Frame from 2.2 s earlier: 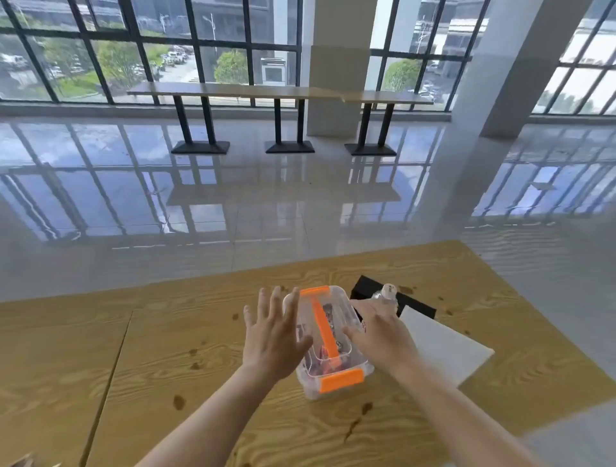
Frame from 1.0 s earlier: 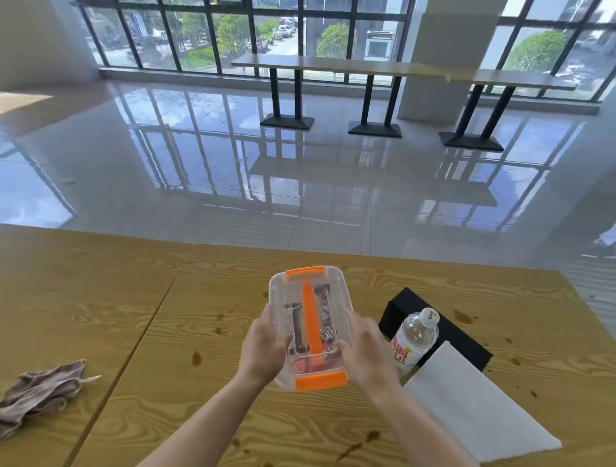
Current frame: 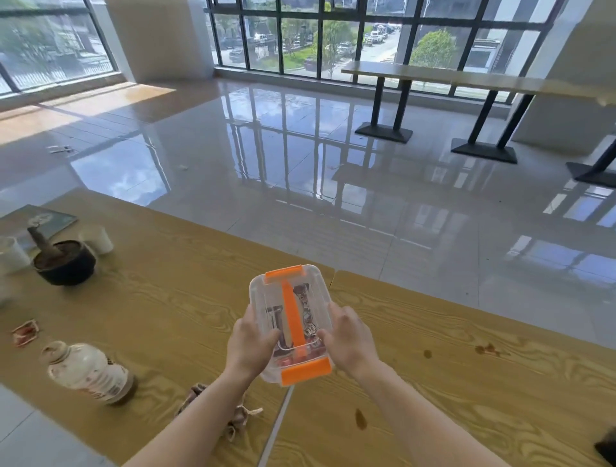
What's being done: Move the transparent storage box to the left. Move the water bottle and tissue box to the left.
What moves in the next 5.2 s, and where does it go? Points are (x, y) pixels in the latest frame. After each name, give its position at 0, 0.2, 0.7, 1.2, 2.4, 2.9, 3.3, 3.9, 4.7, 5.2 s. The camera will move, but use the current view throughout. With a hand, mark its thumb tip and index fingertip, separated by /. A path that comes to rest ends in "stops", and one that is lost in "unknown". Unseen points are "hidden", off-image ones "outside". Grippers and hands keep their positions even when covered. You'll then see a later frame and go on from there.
transparent storage box with orange handle: (293, 324) (268, 314) (250, 303) (252, 300) (255, 306) stops
clear water bottle with red and white label: outside outside outside outside outside outside outside outside (454, 408) (309, 396)
white plastic sign stand: outside outside outside outside outside outside outside outside outside (400, 378)
left hand: (278, 332)/(271, 310) (254, 321)/(246, 304) (240, 310)/(230, 292) (249, 308)/(231, 281) outside/(597, 400) outside outside outside (454, 378)/(455, 349) (306, 360)/(303, 329)
right hand: (320, 329)/(325, 307) (294, 314)/(299, 297) (275, 301)/(279, 281) (280, 304)/(288, 283) outside outside outside outside (600, 409)/(607, 430) (411, 323)/(421, 337)

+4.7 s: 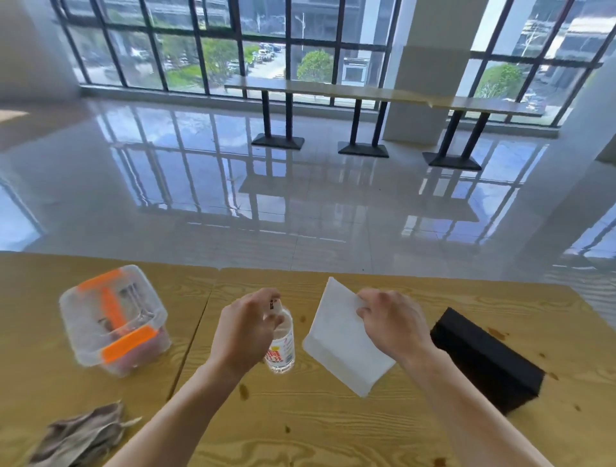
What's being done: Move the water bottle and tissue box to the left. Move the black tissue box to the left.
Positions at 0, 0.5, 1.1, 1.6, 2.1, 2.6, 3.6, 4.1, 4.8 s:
clear water bottle with red and white label: (279, 339) (157, 366) (44, 379) (8, 343) (4, 315) stops
white plastic sign stand: (345, 337) (235, 321) (195, 305) (186, 275) (176, 266) (182, 269) (180, 276) stops
left hand: (279, 317)/(279, 294) (139, 336)/(133, 309) (15, 349)/(7, 326) outside outside outside (107, 265)/(98, 248) (198, 264)/(191, 240) (330, 303)/(331, 269)
right hand: (372, 306)/(373, 317) (245, 283)/(252, 292) (192, 267)/(193, 274) (177, 243)/(177, 248) (160, 233)/(163, 236) (160, 239)/(160, 239) (183, 247)/(193, 229) (252, 258)/(263, 238) (409, 325)/(426, 302)

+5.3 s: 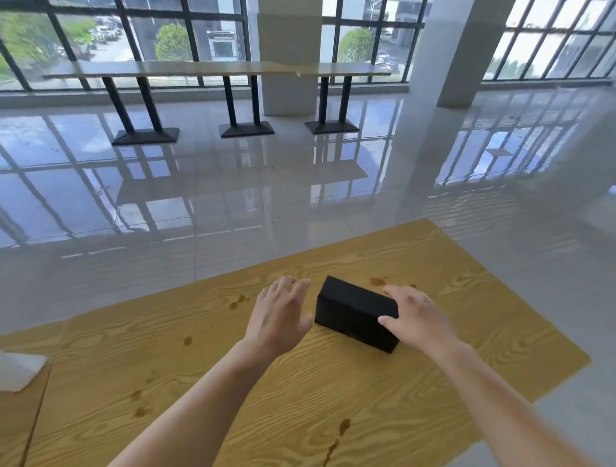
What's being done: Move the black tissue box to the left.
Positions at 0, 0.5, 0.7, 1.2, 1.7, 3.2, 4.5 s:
black rectangular tissue box: (356, 313) (364, 314) (363, 315) (358, 317) (330, 312) outside outside
left hand: (313, 312)/(307, 276) (345, 306)/(349, 272) (340, 311)/(351, 274) (341, 308)/(353, 282) (311, 310)/(320, 278) outside outside
right hand: (379, 314)/(385, 284) (381, 319)/(385, 279) (377, 323)/(382, 281) (379, 324)/(376, 292) (356, 318)/(347, 280) outside outside

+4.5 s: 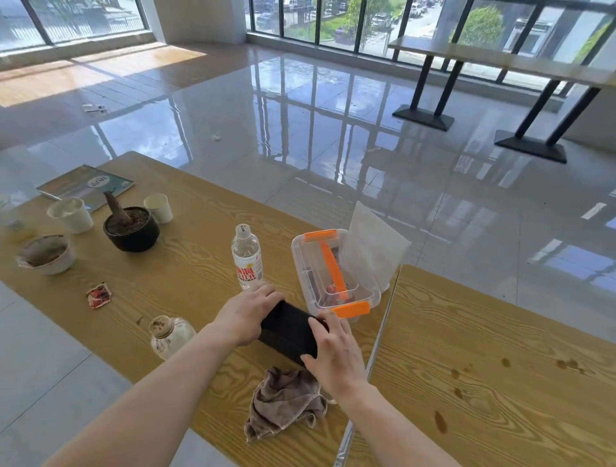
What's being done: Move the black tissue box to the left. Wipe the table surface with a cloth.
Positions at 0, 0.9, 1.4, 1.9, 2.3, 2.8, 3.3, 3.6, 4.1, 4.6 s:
brown cleaning cloth: (285, 402) (285, 402) (285, 402) (291, 399) (302, 406) (387, 438) outside outside outside outside
left hand: (259, 314)/(285, 292) (275, 336)/(289, 299) (280, 394)/(286, 367) (285, 422)/(294, 389) (292, 414)/(304, 398) (372, 438)/(385, 432) outside outside outside outside
right hand: (302, 359)/(310, 321) (320, 354)/(318, 327) (320, 385)/(313, 363) (308, 417)/(296, 391) (317, 414)/(305, 398) (405, 464)/(395, 440) outside outside outside outside

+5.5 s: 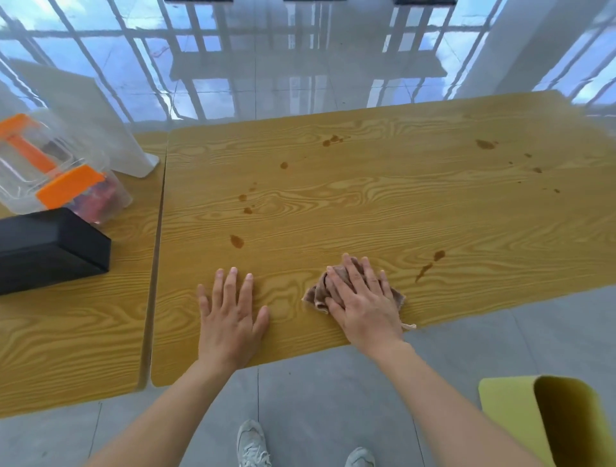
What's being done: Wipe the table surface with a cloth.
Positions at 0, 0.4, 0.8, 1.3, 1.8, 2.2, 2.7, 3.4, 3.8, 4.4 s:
brown cleaning cloth: (351, 291) (442, 287) (448, 270) (456, 242) (504, 237) (540, 229) (568, 207) (534, 181) (549, 174) (513, 179)
left hand: (266, 306)/(250, 277) (354, 264)/(345, 236) (365, 255)/(348, 231) (372, 250)/(352, 221) (377, 251)/(354, 222) (452, 208)/(445, 185) (469, 192)/(447, 175) (472, 191)/(454, 168) stops
right hand: (332, 299)/(335, 271) (424, 290)/(432, 268) (426, 271)/(438, 245) (434, 246)/(442, 221) (485, 231)/(493, 212) (518, 224)/(530, 209) (550, 199)/(564, 188) (516, 177)/(521, 162) (529, 167)/(539, 154) (497, 182)/(494, 163)

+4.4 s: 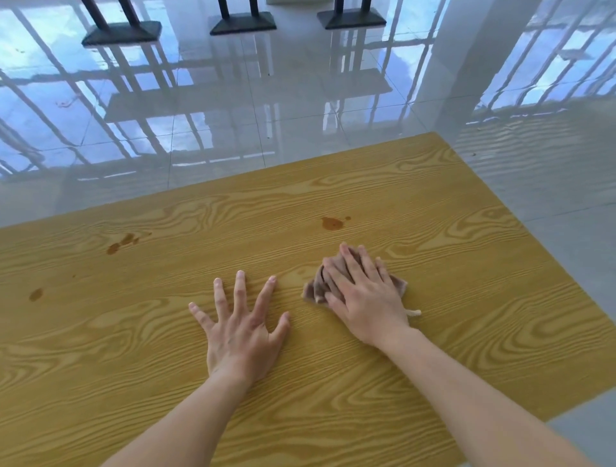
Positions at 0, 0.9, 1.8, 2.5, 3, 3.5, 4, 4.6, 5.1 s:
brown cleaning cloth: (352, 281) (387, 235) (350, 207) (352, 251) (278, 260) (224, 238) (222, 219) (173, 218) (151, 224)
left hand: (288, 311)/(270, 274) (299, 271)/(277, 240) (299, 269)/(276, 239) (298, 271)/(272, 242) (153, 352)/(142, 312) (124, 345)/(116, 308) (123, 344)/(108, 308) (124, 343)/(107, 309) (129, 345)/(108, 314)
right hand: (329, 290)/(332, 256) (364, 236)/(373, 211) (329, 204)/(333, 185) (334, 259)/(329, 232) (255, 275)/(250, 245) (198, 251)/(201, 223) (197, 222)/(202, 200) (147, 221)/(153, 199) (123, 230)/(130, 206)

